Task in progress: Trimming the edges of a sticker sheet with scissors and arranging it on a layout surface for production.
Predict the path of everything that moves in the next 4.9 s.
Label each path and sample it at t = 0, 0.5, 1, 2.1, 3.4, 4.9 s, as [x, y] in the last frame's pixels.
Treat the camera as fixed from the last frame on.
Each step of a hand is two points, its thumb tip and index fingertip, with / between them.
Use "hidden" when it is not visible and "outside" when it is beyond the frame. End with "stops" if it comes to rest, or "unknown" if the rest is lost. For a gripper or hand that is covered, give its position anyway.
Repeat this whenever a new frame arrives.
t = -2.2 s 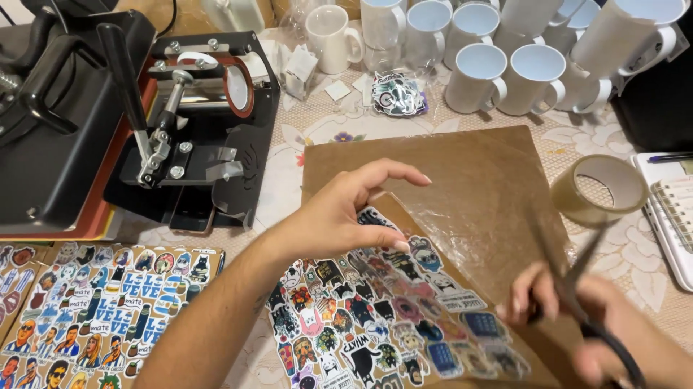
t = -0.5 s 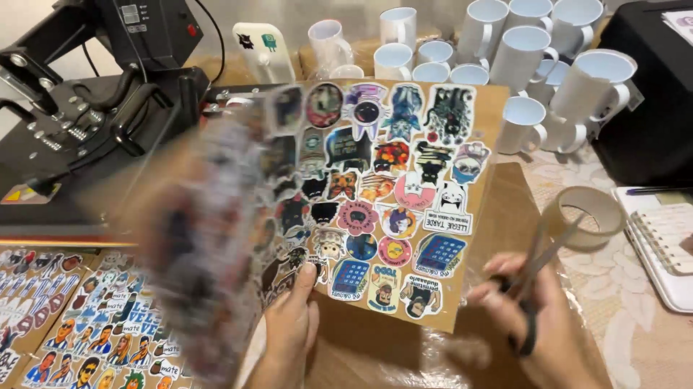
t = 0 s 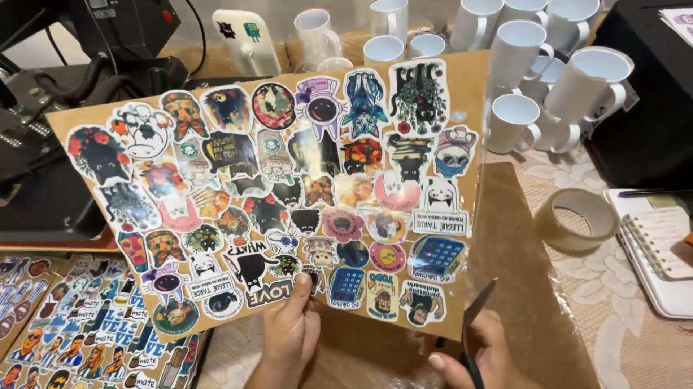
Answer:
cat sticker sheet with brown backing: [290, 200] [325, 230] [339, 242] [339, 248] [335, 249] [322, 232]
black-handled scissors: [466, 330] [508, 346] [517, 344] [521, 334] [515, 338] [500, 287]
left hand: [303, 278]/[307, 292] [333, 311]/[336, 348] [336, 322]/[338, 342] [336, 323]/[339, 329] [336, 326]/[337, 356] [328, 303]/[325, 286]
right hand: [432, 353]/[427, 316] [462, 375]/[466, 339] [451, 385]/[472, 335] [456, 366]/[478, 332] [455, 349]/[477, 321] [436, 325]/[455, 279]

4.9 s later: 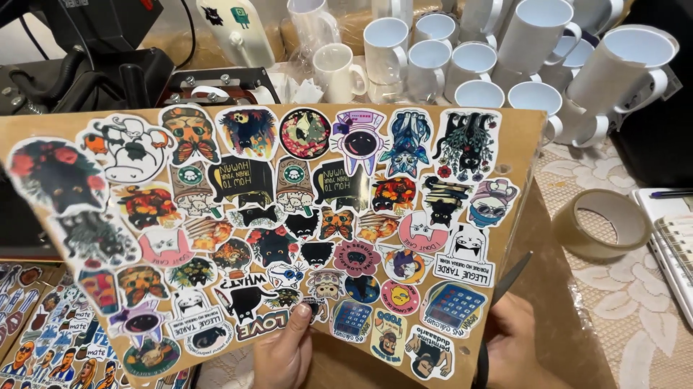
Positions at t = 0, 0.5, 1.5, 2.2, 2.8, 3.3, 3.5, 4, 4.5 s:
cat sticker sheet with brown backing: [298, 230] [302, 249] [296, 245] [293, 245] [307, 230] [308, 230] [308, 231] [313, 233] [316, 233]
black-handled scissors: [493, 303] [507, 293] [501, 290] [499, 277] [523, 264] [516, 277] [527, 259] [532, 262] [535, 263]
left hand: [303, 308]/[298, 288] [309, 329]/[295, 378] [305, 323]/[312, 325] [302, 323]/[301, 350] [312, 312]/[294, 355] [314, 310]/[295, 354] [313, 310]/[294, 352] [310, 314]/[287, 355] [311, 315]/[287, 353]
right hand: [428, 340]/[446, 292] [444, 332]/[464, 286] [443, 319]/[464, 277] [441, 314]/[463, 264] [456, 303]/[479, 254] [452, 296]/[473, 264] [453, 301]/[480, 253] [456, 299]/[480, 258] [455, 304]/[488, 255]

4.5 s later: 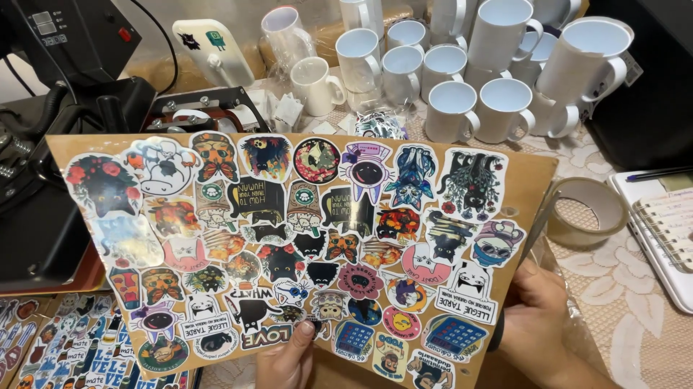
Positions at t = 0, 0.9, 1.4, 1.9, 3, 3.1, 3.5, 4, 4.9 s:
cat sticker sheet with brown backing: [309, 244] [308, 247] [317, 250] [422, 289] stops
black-handled scissors: [522, 259] [538, 258] [622, 249] [533, 316] [423, 295] [421, 294] [406, 334] [407, 337] [408, 343]
left hand: [310, 326]/[288, 367] [305, 320]/[283, 334] [318, 324]/[304, 298] unknown
right hand: [448, 305]/[477, 254] [477, 277]/[505, 245] [544, 242]/[570, 254] [554, 261]/[540, 269] [462, 310]/[436, 280] [468, 326]/[433, 286] [446, 370]/[424, 350] [387, 357]/[366, 342] [329, 325]/[299, 302]

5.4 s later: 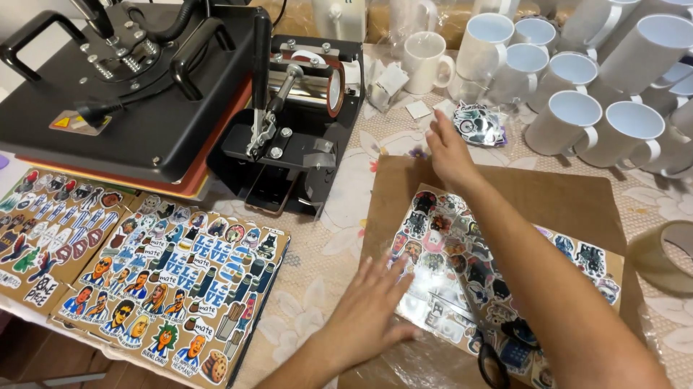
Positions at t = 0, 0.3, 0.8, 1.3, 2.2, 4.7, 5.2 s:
cat sticker sheet with brown backing: [487, 281] [487, 281] [513, 297] [474, 239] [504, 288] [483, 253] [495, 259]
black-handled scissors: [474, 322] [474, 322] [474, 322] [497, 350] [502, 374] stops
left hand: [421, 331]/[413, 270] [417, 319]/[392, 259] [406, 281]/[399, 257] [376, 255]/[383, 242] [351, 247]/[359, 240] [407, 209]/[424, 223] [407, 239]/[441, 240]
right hand: [430, 135]/[434, 111] [436, 105]/[433, 98] [575, 310]/[604, 274] [490, 375]/[491, 337] outside [650, 277]/[649, 255] [496, 386]/[492, 366]

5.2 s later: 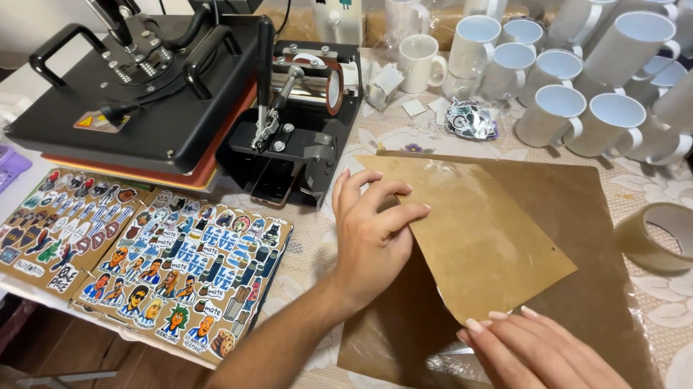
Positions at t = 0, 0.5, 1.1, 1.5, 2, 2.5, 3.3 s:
cat sticker sheet with brown backing: [482, 238] [470, 249] [472, 254] [469, 254] [460, 243] [481, 213] [467, 258]
left hand: [396, 217]/[426, 215] [402, 243]/[421, 256] [364, 201]/[371, 175] [398, 180]/[398, 177] [349, 166]/[351, 165] [339, 168]/[334, 160] [362, 289]/[378, 270]
right hand: [476, 344]/[471, 323] [513, 240]/[522, 188] [465, 196]/[467, 196] [487, 230]/[487, 187] [581, 241]/[585, 229] [645, 202]/[675, 182] [582, 342]/[576, 326]

